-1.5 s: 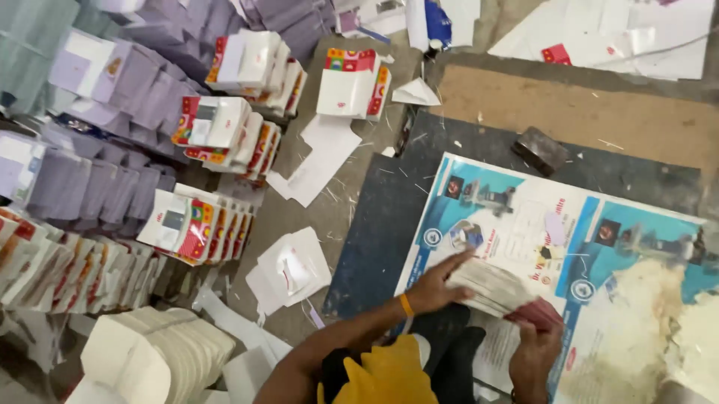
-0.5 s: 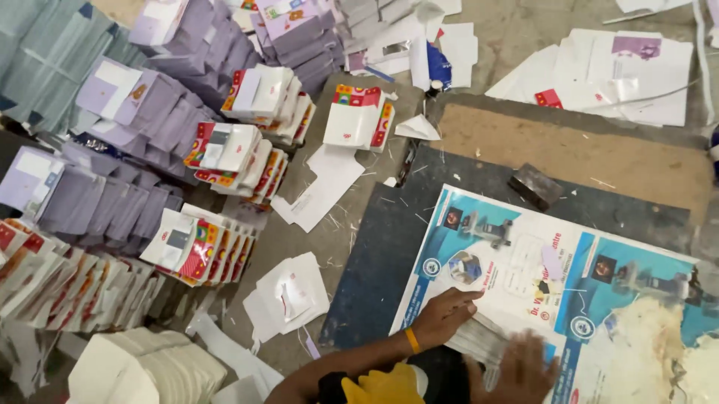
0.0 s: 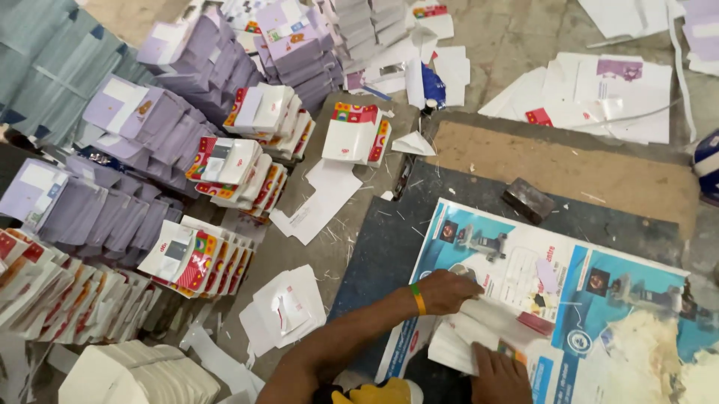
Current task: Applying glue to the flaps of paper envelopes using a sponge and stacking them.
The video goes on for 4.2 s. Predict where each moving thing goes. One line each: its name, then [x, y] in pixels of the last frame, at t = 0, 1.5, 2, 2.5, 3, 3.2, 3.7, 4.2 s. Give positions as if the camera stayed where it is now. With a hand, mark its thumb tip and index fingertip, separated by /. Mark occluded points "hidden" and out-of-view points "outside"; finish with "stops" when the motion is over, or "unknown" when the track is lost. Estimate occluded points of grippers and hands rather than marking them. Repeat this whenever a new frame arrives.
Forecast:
stack of white envelopes with colourful flaps: [485, 334] [480, 328] [484, 334] [468, 332] [466, 342] [475, 342] [457, 336] [487, 354]
left hand: [470, 300]/[480, 295] [453, 272]/[477, 287] [471, 309]/[475, 294] [461, 304]/[466, 299] [468, 309]/[472, 298] [468, 305]/[471, 293] [469, 304]/[465, 309] [484, 356]/[473, 332]
right hand: [473, 363]/[479, 333] [532, 330]/[513, 319] [513, 336]/[497, 327] [496, 345]/[502, 343] [489, 333]/[489, 325] [495, 327]/[493, 321] [449, 358]/[481, 317] [483, 354]/[496, 348]

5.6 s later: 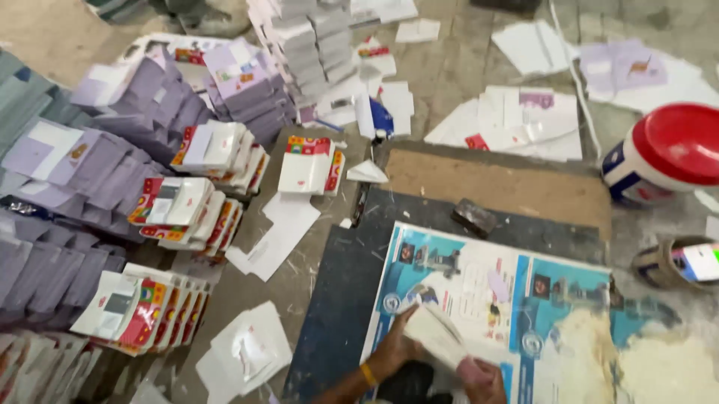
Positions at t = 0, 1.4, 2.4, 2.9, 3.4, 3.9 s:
stack of white envelopes with colourful flaps: [440, 339] [448, 351] [462, 351] [443, 328] [448, 327] [450, 351]
left hand: [409, 333]/[413, 307] [436, 335]/[430, 331] [435, 351]/[440, 336] [436, 345]/[438, 324] [433, 339]/[434, 311] [433, 354]/[426, 324]
right hand: [477, 358]/[482, 349] [420, 383]/[430, 357] [428, 379]/[436, 345] [454, 334]/[481, 325] [465, 347]/[492, 327] [457, 367]/[475, 343]

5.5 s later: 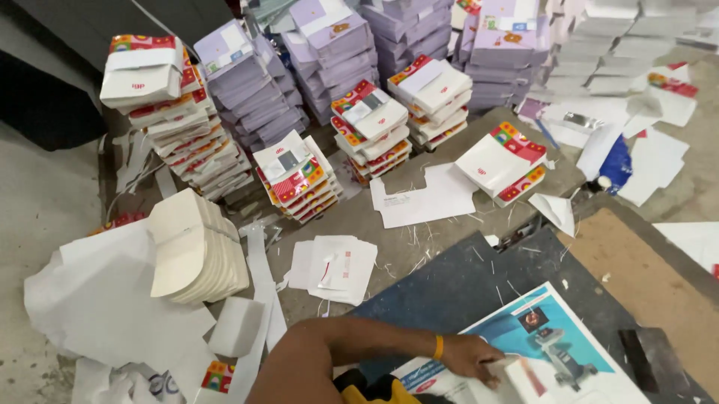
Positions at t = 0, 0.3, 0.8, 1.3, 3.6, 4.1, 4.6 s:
stack of white envelopes with colourful flaps: [528, 379] [503, 257] [485, 117] [474, 118] [493, 111] stops
stack of white envelopes, plain side showing: hidden hidden hidden hidden outside [534, 361] [538, 390]
left hand: [489, 368]/[502, 352] [476, 233]/[482, 214] [463, 104]/[454, 88] [449, 99]/[433, 87] [491, 387]/[511, 370] [513, 373]/[531, 355] [515, 384]/[529, 356]

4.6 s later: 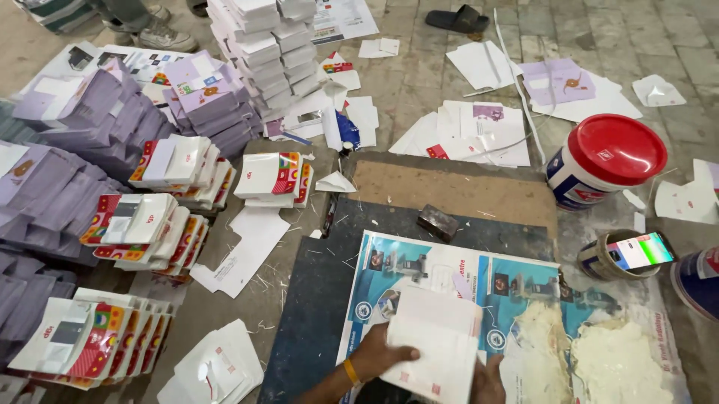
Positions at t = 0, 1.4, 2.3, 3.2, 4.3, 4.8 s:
stack of white envelopes, plain side showing: [434, 342] [415, 364] [433, 350] [432, 371] [398, 351] [392, 365]
dark metal block: [438, 222] [438, 222] [438, 222] hidden hidden [403, 304]
left hand: [418, 354]/[413, 325] [388, 333]/[400, 332] [409, 340]/[411, 330] [425, 385]/[438, 335] [431, 388]/[439, 357] [420, 304]/[424, 280]
right hand: [437, 390]/[459, 375] [457, 349]/[429, 353] [459, 356]/[473, 335] [428, 367]/[442, 355] unknown

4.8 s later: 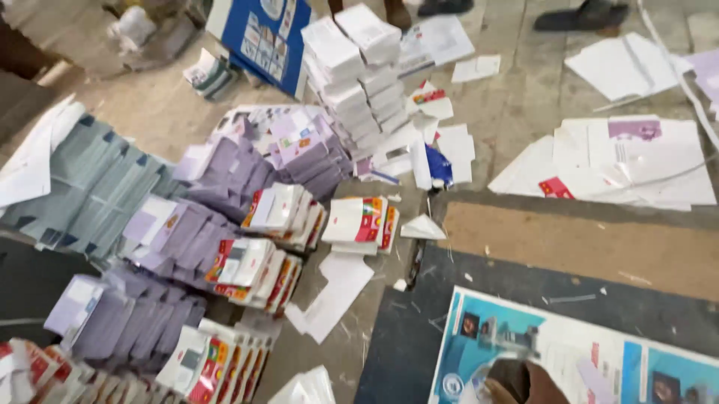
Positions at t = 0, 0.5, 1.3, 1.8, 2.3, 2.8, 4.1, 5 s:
dark metal block: [508, 376] [519, 324] [519, 284] [519, 284] [519, 284] hidden hidden hidden
left hand: [531, 385]/[539, 354] outside outside/[501, 388] outside outside outside outside outside
right hand: [491, 380]/[516, 361] [517, 347]/[545, 334] outside outside outside outside outside outside

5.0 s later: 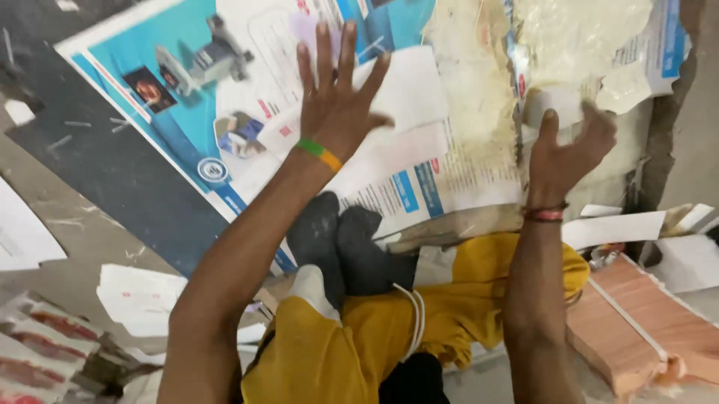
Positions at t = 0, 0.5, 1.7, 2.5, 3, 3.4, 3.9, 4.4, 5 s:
stack of white envelopes, plain side showing: [380, 118] [384, 118] [380, 121] [365, 110] [362, 101] [379, 129] [383, 135] [368, 117] [370, 135]
white glue sponge: [553, 107] [571, 113] [476, 64] [379, 115] [379, 105] [410, 72] [430, 67] [390, 103] [415, 118]
left hand: [391, 142]/[390, 63] [410, 88]/[367, 24] [387, 150]/[334, 84] [389, 151]/[321, 86] [386, 150]/[315, 83] [387, 159]/[322, 91] [384, 157]/[317, 88] stops
right hand: [552, 114]/[583, 106] [553, 119]/[597, 100] [451, 88]/[476, 49] [410, 131]/[385, 109] [410, 127]/[385, 100] [419, 109]/[420, 69] [426, 96]/[440, 51] [409, 130]/[393, 100] [403, 119]/[431, 84]

